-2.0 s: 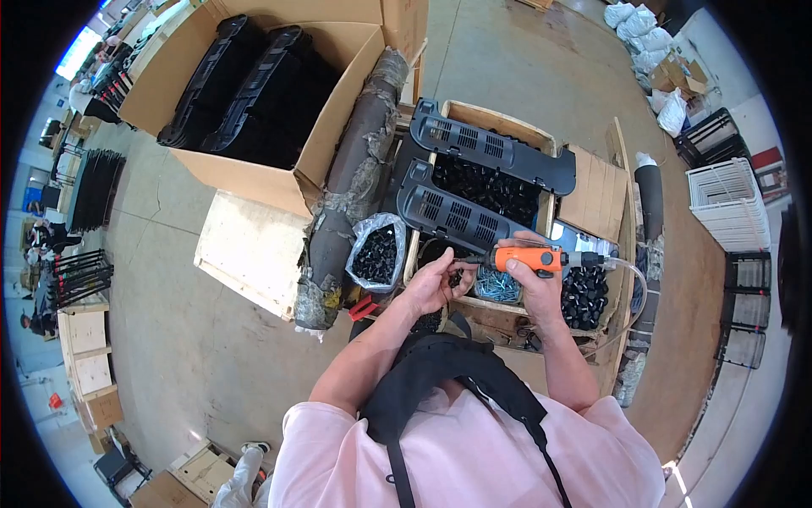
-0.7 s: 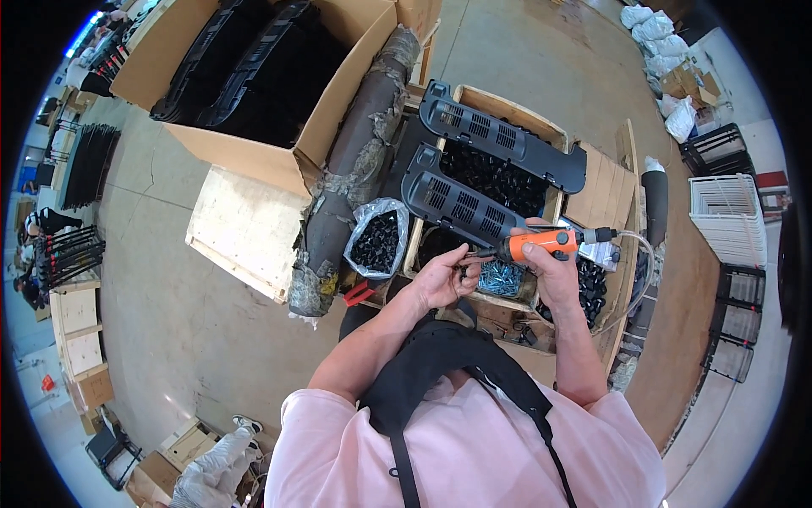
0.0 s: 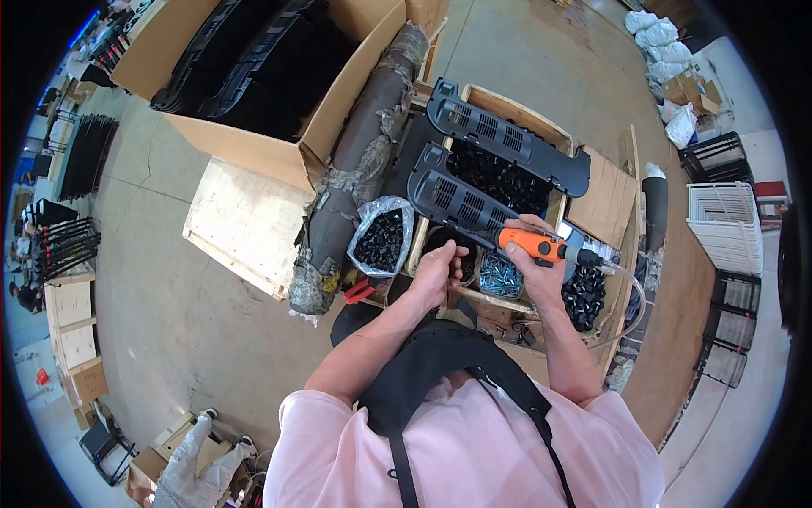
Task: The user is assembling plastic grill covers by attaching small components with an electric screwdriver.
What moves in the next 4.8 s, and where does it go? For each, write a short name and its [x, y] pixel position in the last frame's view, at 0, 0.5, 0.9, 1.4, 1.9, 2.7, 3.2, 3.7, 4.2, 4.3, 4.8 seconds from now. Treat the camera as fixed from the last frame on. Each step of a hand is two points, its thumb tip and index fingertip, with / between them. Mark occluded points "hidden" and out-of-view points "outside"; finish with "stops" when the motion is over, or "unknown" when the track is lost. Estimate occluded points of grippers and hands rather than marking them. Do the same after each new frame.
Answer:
orange electric screwdriver: [534, 245] [515, 240] [499, 239] [493, 233] [522, 234] [524, 235] [519, 237] [517, 244] [503, 229] [500, 228] [480, 232]
left hand: [450, 240]/[465, 254] [449, 217]/[463, 241] [451, 219]/[463, 242] [450, 217]/[462, 241] [445, 240]/[455, 244] [446, 231]/[453, 240] [437, 225]/[451, 231] [441, 226]/[457, 226] [457, 233]/[464, 242] [459, 228]/[465, 243] [457, 224]/[464, 242]
right hand: [510, 247]/[524, 218] [490, 244]/[499, 215] [478, 246]/[480, 218] [476, 246]/[475, 214] [495, 243]/[501, 208] [499, 240]/[507, 207] [495, 243]/[502, 211] [492, 249]/[503, 215] [479, 233]/[488, 202] [476, 233]/[485, 202] [458, 237]/[460, 210]

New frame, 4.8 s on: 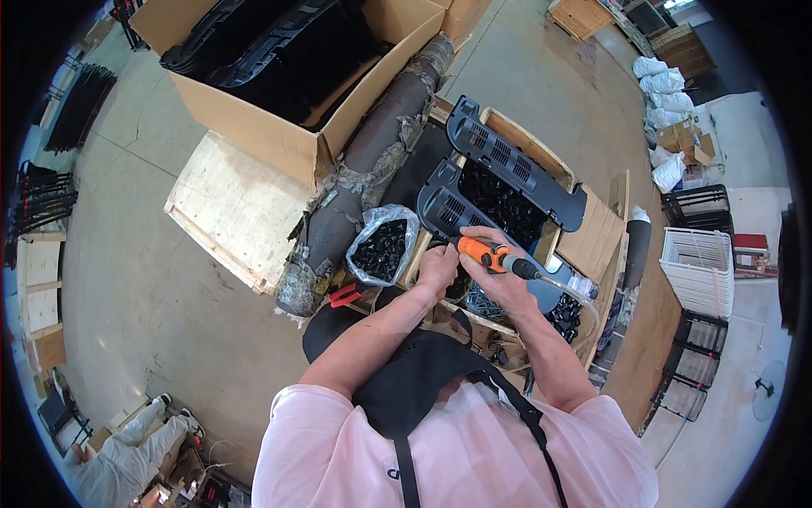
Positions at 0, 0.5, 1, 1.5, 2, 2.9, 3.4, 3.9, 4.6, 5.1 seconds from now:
orange electric screwdriver: [486, 255] [482, 256] [562, 258] [560, 329] [533, 293] [581, 248] [597, 285] [572, 320] [568, 339] [570, 339]
black vented plastic cover: [472, 221] [472, 223] [487, 250] [506, 260] [507, 254] [527, 188] stops
black vented plastic cover: [520, 169] [520, 169] [520, 169] [520, 176] [518, 170] [470, 263] [483, 251] stops
handful of small black clips: hidden hidden hidden hidden hidden hidden [448, 293] [476, 304] [493, 308] [498, 308]
left hand: [453, 241]/[458, 260] [451, 243]/[457, 261] [451, 265]/[456, 277] [502, 170]/[495, 182] [483, 163]/[478, 178] [442, 261]/[431, 275] [457, 269]/[462, 276] [479, 281]/[489, 291] [501, 286]/[503, 295] [506, 286]/[508, 295]
right hand: [464, 257]/[469, 231] [467, 263]/[468, 232] [540, 258]/[557, 230] [544, 325]/[558, 304] [516, 289]/[528, 272] [568, 245]/[576, 233] [588, 280]/[599, 264] [561, 318]/[572, 296] [556, 337]/[570, 317] [558, 336]/[572, 316]

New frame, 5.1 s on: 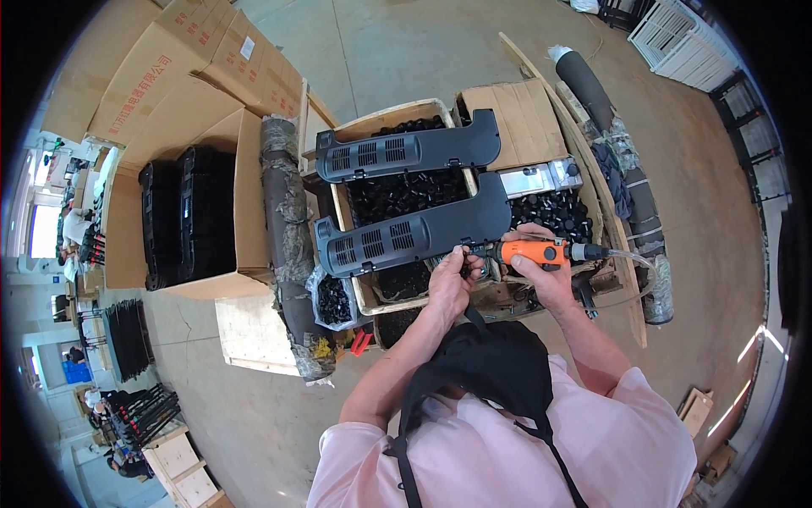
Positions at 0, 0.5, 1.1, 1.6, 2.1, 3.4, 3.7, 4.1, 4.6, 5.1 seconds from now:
orange electric screwdriver: [537, 253] [537, 257] [528, 256] [526, 244] [511, 243] [519, 224] [527, 230] [519, 247] [518, 251] [512, 243]
right hand: [516, 261]/[521, 228] [516, 264]/[523, 231] [507, 268]/[507, 235] [506, 255]/[506, 223] [494, 257]/[488, 230] [497, 239]/[494, 206] [506, 242]/[507, 209] [499, 259]/[501, 225] [497, 265]/[498, 230] [492, 255]/[492, 222]

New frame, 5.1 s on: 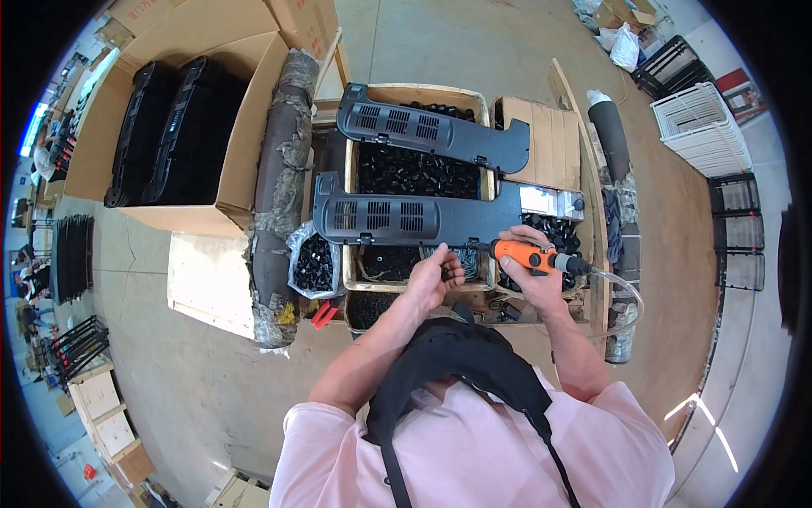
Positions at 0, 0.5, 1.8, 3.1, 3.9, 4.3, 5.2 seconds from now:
orange electric screwdriver: [527, 257] [508, 255] [484, 248] [439, 241] [404, 246] [400, 241] [448, 228]
black vented plastic cover: [424, 218] [423, 220] [420, 215] [420, 215] [414, 209] [412, 206] [405, 216]
handful of small black clips: [447, 273] hidden [411, 282] [394, 278] [392, 270] hidden hidden
left hand: [443, 244]/[456, 256] [442, 238]/[449, 252] [410, 260]/[416, 259] [378, 250]/[400, 256] [376, 235]/[395, 252] [378, 233]/[399, 253] [395, 249]/[407, 254]
right hand: [505, 262]/[514, 231] [488, 261]/[490, 235] [463, 260]/[466, 225] [413, 253]/[418, 217] [388, 256]/[383, 230] [387, 255]/[378, 224] [429, 244]/[429, 207]

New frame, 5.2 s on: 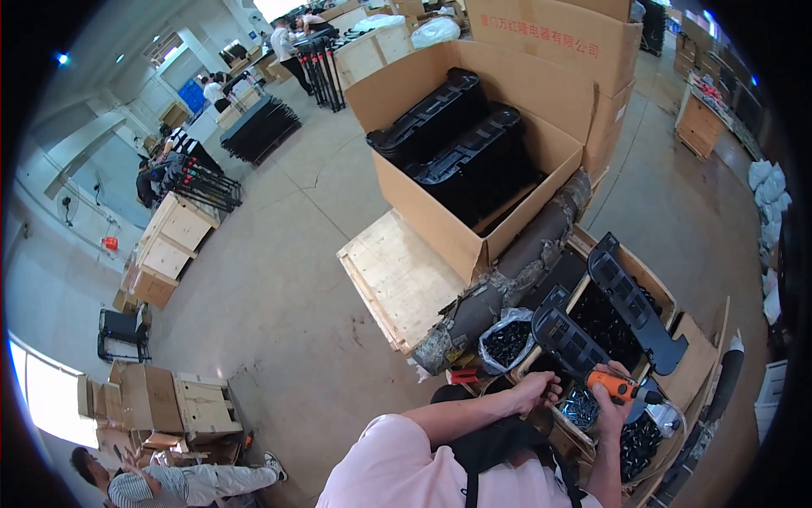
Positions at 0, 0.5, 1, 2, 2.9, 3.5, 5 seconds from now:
orange electric screwdriver: [614, 385] [607, 396] [601, 390] [595, 389] [585, 364] [586, 372] [544, 446]
black vented plastic cover: [585, 354] [585, 354] [585, 354] [585, 354] [583, 347] [587, 351] [644, 315]
left hand: [556, 373]/[559, 382] [552, 378]/[556, 386] [543, 364]/[557, 371] [545, 362]/[563, 367] [561, 360]/[562, 376] [560, 357]/[562, 374] [611, 326]/[648, 297]
right hand: [598, 387]/[612, 363] [591, 395]/[607, 373] [585, 391]/[600, 368] [577, 387]/[593, 365] [565, 362]/[576, 341] [567, 373]/[578, 344] [546, 443]/[545, 439]

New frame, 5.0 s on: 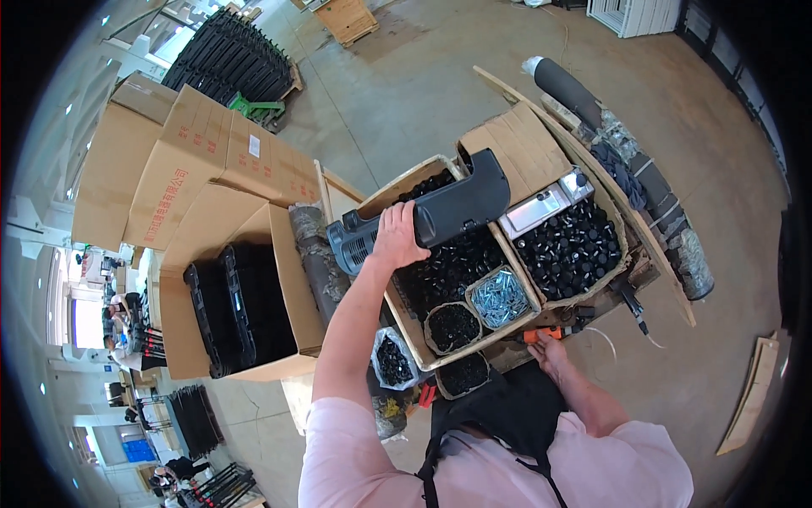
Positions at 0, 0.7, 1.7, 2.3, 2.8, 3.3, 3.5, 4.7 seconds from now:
orange electric screwdriver: [544, 334] [535, 342] hidden [449, 473] hidden hidden hidden hidden
black vented plastic cover: [429, 221] [422, 221] [432, 477] [371, 448] [302, 275] [305, 270] [314, 262] [332, 271]
black vented plastic cover: [426, 215] [415, 219] [425, 488] [363, 453] [298, 278] [300, 271] [309, 263] [324, 273]
left hand: [428, 252]/[414, 202] [429, 249]/[403, 203] [430, 461]/[417, 419] [315, 505]/[310, 493] [434, 475]/[440, 473] [414, 481]/[419, 480] [403, 482]/[409, 481] [403, 491]/[408, 490]
right hand: [540, 332]/[537, 331] [534, 354]/[533, 353] [426, 470]/[395, 485] [383, 447]/[374, 432] [292, 273]/[296, 267] [287, 251]/[292, 246] [298, 249]/[304, 241] [334, 300]/[332, 295]

